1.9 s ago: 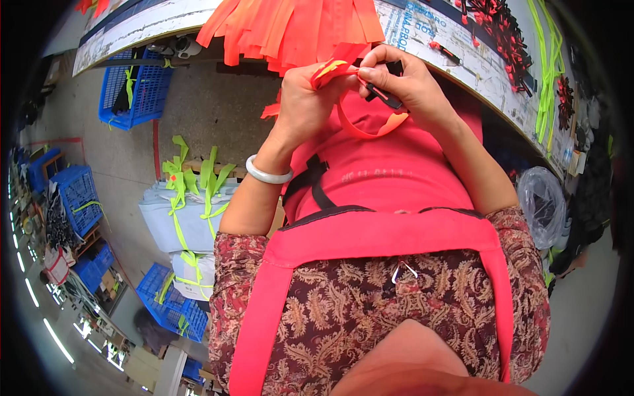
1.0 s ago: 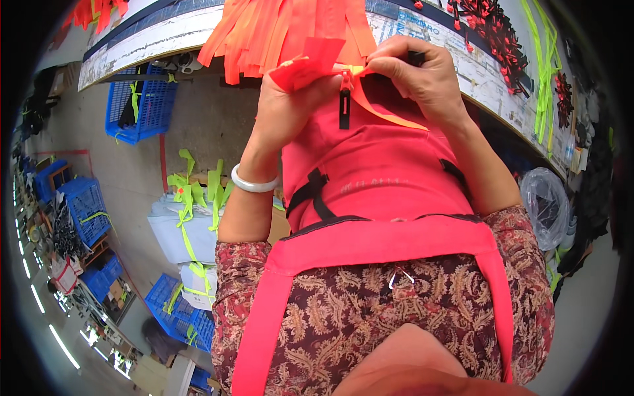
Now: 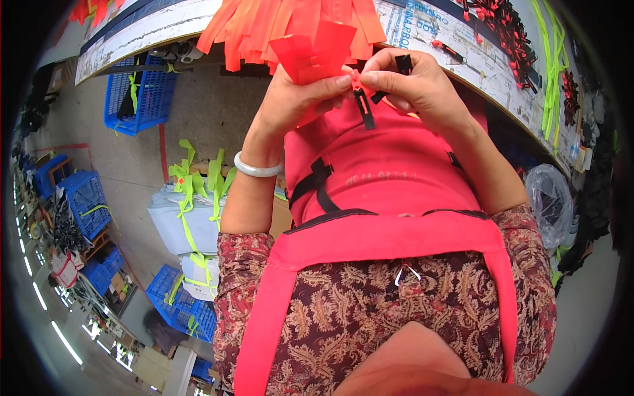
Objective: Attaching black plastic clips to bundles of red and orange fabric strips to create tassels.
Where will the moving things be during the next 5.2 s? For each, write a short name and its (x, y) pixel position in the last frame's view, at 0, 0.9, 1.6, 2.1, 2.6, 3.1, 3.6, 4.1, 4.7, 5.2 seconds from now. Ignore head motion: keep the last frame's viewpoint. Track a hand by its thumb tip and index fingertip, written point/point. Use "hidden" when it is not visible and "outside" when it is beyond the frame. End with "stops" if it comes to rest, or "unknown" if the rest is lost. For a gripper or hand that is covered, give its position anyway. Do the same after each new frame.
bundle of orange fabric strips: (309, 63) (326, 72) (320, 79) (328, 90) (337, 85) (336, 69) (371, 100) (373, 101) (375, 60) (273, 62)
orange fabric strip: (365, 87) (353, 61) (348, 71) (359, 77) (366, 74) (359, 52) (416, 95) (418, 88) (409, 90) (350, 1)
black and red plastic clip: (363, 103) (363, 98) (357, 109) (356, 110) (359, 107) (365, 102) (408, 77) (405, 73) (395, 122) outside
small bunch of black clips: (402, 66) (396, 86) (393, 93) (391, 91) (393, 85) (396, 79) (437, 67) (437, 60) (412, 104) hidden
left hand: (349, 76)/(350, 70) (350, 81)/(353, 73) (349, 87)/(352, 79) (350, 91)/(355, 82) (355, 82)/(362, 74) (358, 79)/(362, 68) (404, 68)/(414, 69) (407, 59)/(412, 62) (412, 69)/(412, 64) (309, 56)/(318, 52)
right hand: (369, 78)/(365, 83) (357, 90)/(359, 71) (355, 92)/(358, 78) (356, 92)/(359, 79) (359, 87)/(361, 75) (363, 78)/(366, 67) (419, 58)/(420, 63) (417, 49)/(420, 53) (395, 104)/(392, 96) outside

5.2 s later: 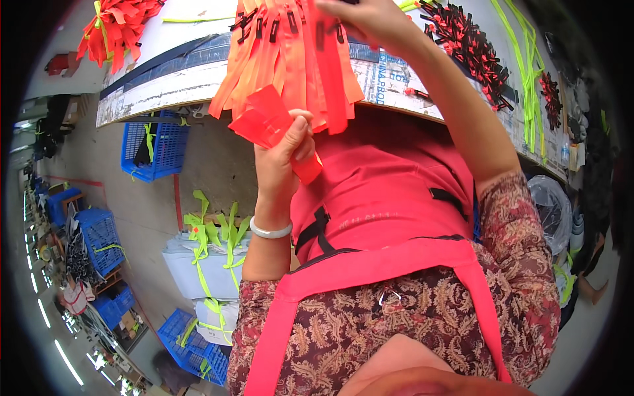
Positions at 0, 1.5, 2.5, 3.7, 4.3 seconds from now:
bundle of orange fabric strips: (272, 127) (320, 128) (339, 125) (347, 122) (354, 124)
black and red plastic clip: hidden hidden (367, 119) (385, 137) (388, 138)
left hand: (300, 120)/(307, 116) (344, 127)/(343, 131) (365, 132)/(366, 137) (368, 122)/(373, 115) (369, 124)/(374, 126)
right hand: (317, 3)/(317, 9) (354, 135)/(350, 133) (384, 117)/(375, 123) (385, 110)/(376, 113) (380, 112)/(372, 116)

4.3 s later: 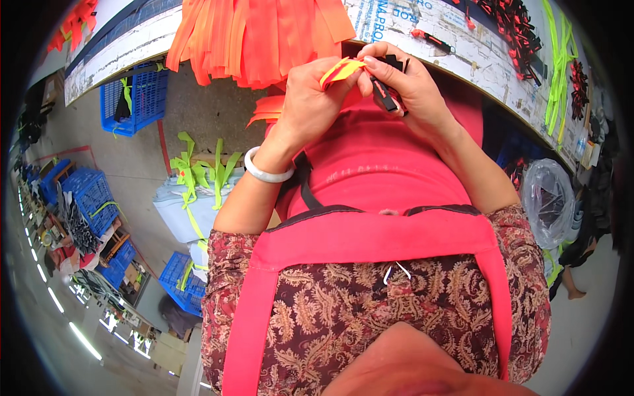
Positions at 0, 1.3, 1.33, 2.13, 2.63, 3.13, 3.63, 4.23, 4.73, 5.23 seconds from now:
bundle of orange fabric strips: (339, 72) (297, 77) (298, 77) (325, 87) (326, 84) (330, 87) (340, 72) (357, 100) (357, 66) (353, 68)
orange fabric strip: (357, 65) (340, 92) (340, 92) (345, 80) (347, 79) (350, 85) (385, 84) (394, 92) (398, 99) (397, 94)
black and red plastic clip: (382, 93) (358, 112) (358, 115) (358, 108) (355, 107) (359, 111) (380, 97) (399, 72) (391, 97) (379, 116)
small bunch of black clips: (393, 64) (396, 74) (395, 75) (392, 91) (391, 91) (384, 87) (415, 78) (420, 68) (441, 85) (411, 106)
left hand: (358, 73)/(364, 75) (339, 85)/(346, 82) (339, 86)/(346, 83) (349, 88)/(351, 77) (351, 89)/(356, 76) (348, 91)/(353, 85) (373, 76)/(378, 73) (395, 61)/(402, 59) (400, 71)/(401, 65) (398, 75)/(398, 75)
right hand: (373, 59)/(362, 63) (362, 89)/(361, 89) (362, 90)/(361, 92) (352, 94)/(354, 75) (352, 92)/(355, 77) (349, 92)/(352, 79) (388, 75)/(387, 77) (403, 52)/(409, 55) (414, 77)/(412, 76) (386, 103)/(385, 91)

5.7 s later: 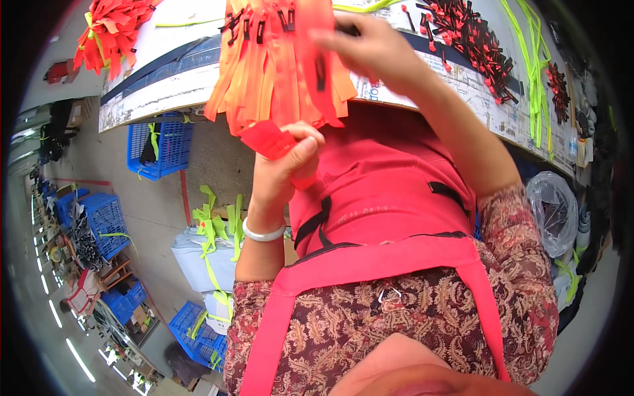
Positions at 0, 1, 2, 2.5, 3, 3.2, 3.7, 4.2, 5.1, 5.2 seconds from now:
bundle of orange fabric strips: (274, 146) (328, 139) (322, 133) (321, 133) (312, 139) (338, 152) (323, 138) (333, 141) (334, 139) (327, 135)
black and red plastic clip: hidden hidden hidden hidden (361, 126) (366, 135) (372, 144) (363, 135) (352, 131) (351, 131)
small bunch of black clips: (348, 30) (374, 107) (373, 133) (368, 132) (391, 116) (387, 122) (386, 123) (387, 134) (380, 139) (375, 151)
left hand: (315, 137)/(320, 135) (365, 146)/(362, 133) (346, 136)/(347, 132) (347, 131)/(348, 127) (341, 136)/(341, 133) (355, 152)/(355, 149) (348, 136)/(353, 131) (352, 141)/(358, 136) (352, 138)/(354, 135) (348, 135)/(350, 127)
right hand: (319, 40)/(320, 45) (343, 121)/(347, 110) (356, 138)/(358, 131) (355, 143)/(354, 139) (372, 122)/(363, 122) (373, 118)/(358, 116) (371, 120)/(359, 123) (362, 139)/(363, 130) (365, 140)/(354, 127) (371, 150)/(355, 138)

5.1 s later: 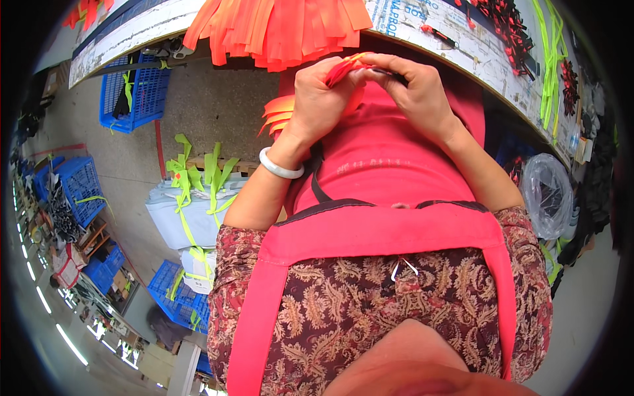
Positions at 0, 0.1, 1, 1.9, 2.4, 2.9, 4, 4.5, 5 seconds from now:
bundle of orange fabric strips: (339, 72) (331, 67) (297, 61) (307, 64) (325, 78) (331, 77) (331, 88) (336, 92) (343, 86)
orange fabric strip: (358, 61) (354, 63) (338, 100) (343, 99) (350, 70) (357, 70) (355, 82) (358, 87) (365, 84)
black and red plastic clip: (365, 63) (364, 62) (349, 96) (360, 95) (357, 85) (361, 103) (351, 110) stops
small bunch of black clips: (396, 77) (391, 89) (390, 68) (390, 65) (391, 79) (401, 81) (393, 95) stops
left hand: (361, 73)/(363, 70) (358, 68)/(360, 60) (334, 70)/(343, 63) (346, 76)/(348, 70) (353, 84)/(356, 73) (357, 85)/(362, 74) (352, 93)/(363, 81) (351, 96)/(360, 92) (353, 89)/(360, 86)
right hand: (378, 76)/(366, 60) (385, 87)/(369, 70) (363, 76)/(363, 77) (365, 70)/(363, 71) (359, 87)/(359, 70) (366, 84)/(365, 70) (362, 93)/(362, 79) stops

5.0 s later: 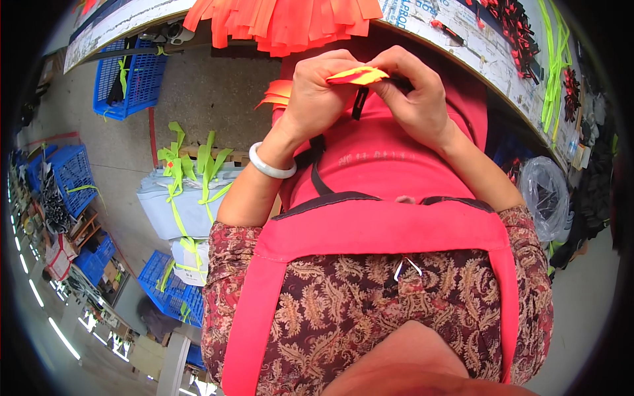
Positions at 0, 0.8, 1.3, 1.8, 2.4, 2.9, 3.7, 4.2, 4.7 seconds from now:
bundle of orange fabric strips: (352, 75) (342, 64) (302, 37) (283, 33) (304, 48) (283, 56) (330, 48) (337, 51) (320, 59)
orange fabric strip: (374, 74) (365, 57) (345, 70) outside hidden hidden hidden hidden hidden
black and red plastic clip: (360, 102) (363, 100) (348, 1) outside hidden hidden hidden hidden hidden
orange fabric strip: hidden hidden hidden hidden (327, 50) (321, 50) (343, 68) (341, 76) (337, 77)
small bunch of black clips: (401, 83) (399, 74) (365, 87) outside (392, 36) (416, 34) (391, 65) (383, 67) (411, 97)
left hand: (361, 79)/(369, 76) (357, 73)/(368, 66) (337, 44)/(339, 41) (321, 34)/(327, 32) (321, 31)/(344, 42) (294, 27)/(308, 33) (356, 57)/(356, 54) (361, 54)/(363, 50) (361, 63)/(362, 59)
right hand: (368, 81)/(371, 73) (371, 75)/(373, 66) (342, 95)/(334, 82) outside (357, 39)/(349, 32) (377, 33)/(367, 24) (371, 59)/(371, 59) (361, 66)/(358, 71) (392, 42)/(367, 47)

